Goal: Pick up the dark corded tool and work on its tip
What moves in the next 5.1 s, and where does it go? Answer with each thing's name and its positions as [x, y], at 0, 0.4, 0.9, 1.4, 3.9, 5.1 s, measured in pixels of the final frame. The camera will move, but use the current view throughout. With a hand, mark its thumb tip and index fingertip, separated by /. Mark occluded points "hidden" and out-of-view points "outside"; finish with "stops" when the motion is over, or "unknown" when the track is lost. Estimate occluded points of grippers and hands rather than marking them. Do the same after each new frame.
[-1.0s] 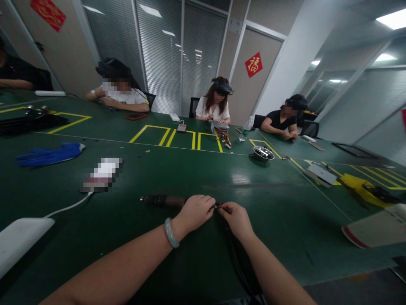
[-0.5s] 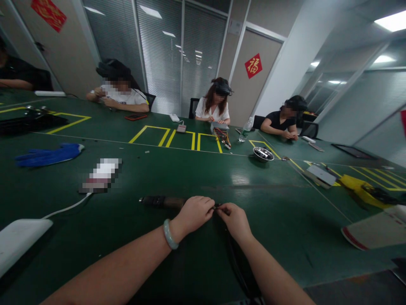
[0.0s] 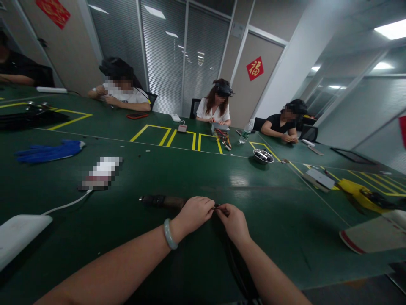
dark corded electric screwdriver: [180, 203] [179, 203] [179, 204] [180, 203] [279, 200] [273, 188]
left hand: [213, 211]/[212, 211] [212, 212]/[212, 210] [212, 212]/[215, 207] [212, 212]/[216, 206] [197, 223]/[207, 214] [196, 230]/[206, 211]
right hand: [220, 210]/[218, 211] [221, 211]/[218, 210] [221, 210]/[218, 212] [220, 208]/[216, 207] [150, 259]/[146, 222] [276, 196]/[283, 195]

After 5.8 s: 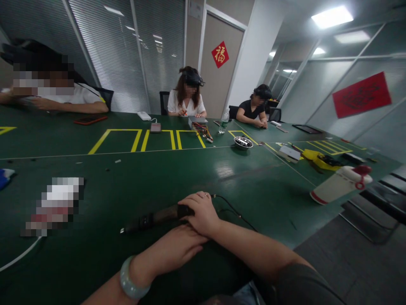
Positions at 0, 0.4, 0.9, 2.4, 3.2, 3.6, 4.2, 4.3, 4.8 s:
dark corded electric screwdriver: [170, 214] [172, 212] [169, 213] [172, 209] [171, 210] [171, 209] [171, 208] [180, 200] [270, 180]
left hand: [201, 250]/[214, 242] [201, 250]/[216, 240] [200, 222]/[208, 210] [208, 201]/[207, 201] [207, 201]/[208, 200] [209, 202]/[211, 198] [194, 249]/[203, 226] stops
right hand: [181, 220]/[178, 206] [191, 215]/[189, 193] [224, 218]/[225, 217] [215, 199]/[213, 199] [214, 198]/[211, 198] [214, 197]/[209, 198] [212, 194]/[212, 192] [221, 187]/[220, 186] [294, 202]/[292, 202]

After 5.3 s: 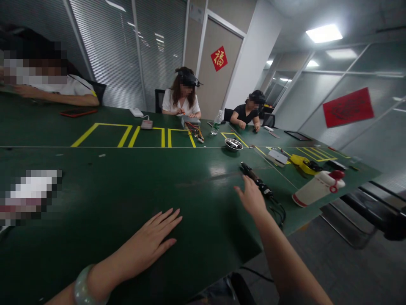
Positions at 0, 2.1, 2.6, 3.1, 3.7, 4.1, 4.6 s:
dark corded electric screwdriver: [255, 180] [255, 180] [181, 194] [171, 203] [161, 206] [161, 206] [158, 204]
left hand: [172, 239]/[183, 218] [175, 221]/[180, 202] [178, 245]/[193, 227] [177, 213]/[180, 193] [177, 210]/[183, 194] [184, 209]/[185, 195] [195, 198]/[195, 196]

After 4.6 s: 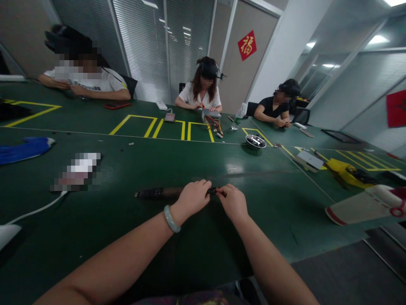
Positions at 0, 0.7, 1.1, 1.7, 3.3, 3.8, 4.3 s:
dark corded electric screwdriver: [174, 193] [173, 190] [172, 191] [170, 192] hidden [278, 196] [268, 195]
left hand: [209, 194]/[209, 192] [211, 193]/[210, 192] [209, 192]/[209, 192] [208, 193]/[208, 188] [192, 231]/[199, 205] [192, 228]/[200, 206] unknown

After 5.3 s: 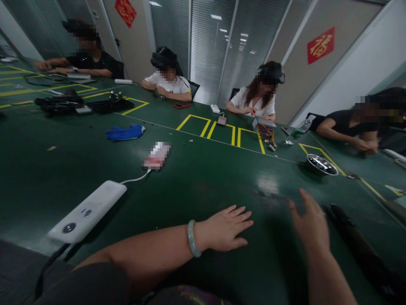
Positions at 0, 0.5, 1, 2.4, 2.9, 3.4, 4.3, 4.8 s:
dark corded electric screwdriver: [362, 247] [358, 239] [356, 234] [226, 202] [224, 199] [226, 196] [224, 195] [222, 195]
left hand: [250, 244]/[257, 222] [251, 245]/[257, 223] [250, 245]/[257, 223] [252, 238]/[263, 241] [253, 217]/[258, 202] [259, 209]/[259, 204] stops

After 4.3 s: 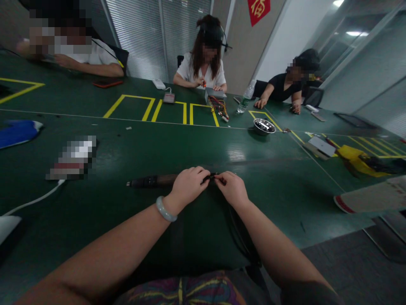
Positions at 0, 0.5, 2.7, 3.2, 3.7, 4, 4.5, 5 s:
dark corded electric screwdriver: [170, 180] [169, 180] [276, 181] [276, 181] [276, 181] [276, 181] [275, 175] [202, 172]
left hand: [208, 180]/[209, 177] [209, 180]/[209, 178] [209, 199]/[216, 185] [199, 211]/[204, 189] [196, 213]/[206, 188] [197, 207]/[204, 187] [198, 208]/[205, 188] [197, 226]/[210, 223]

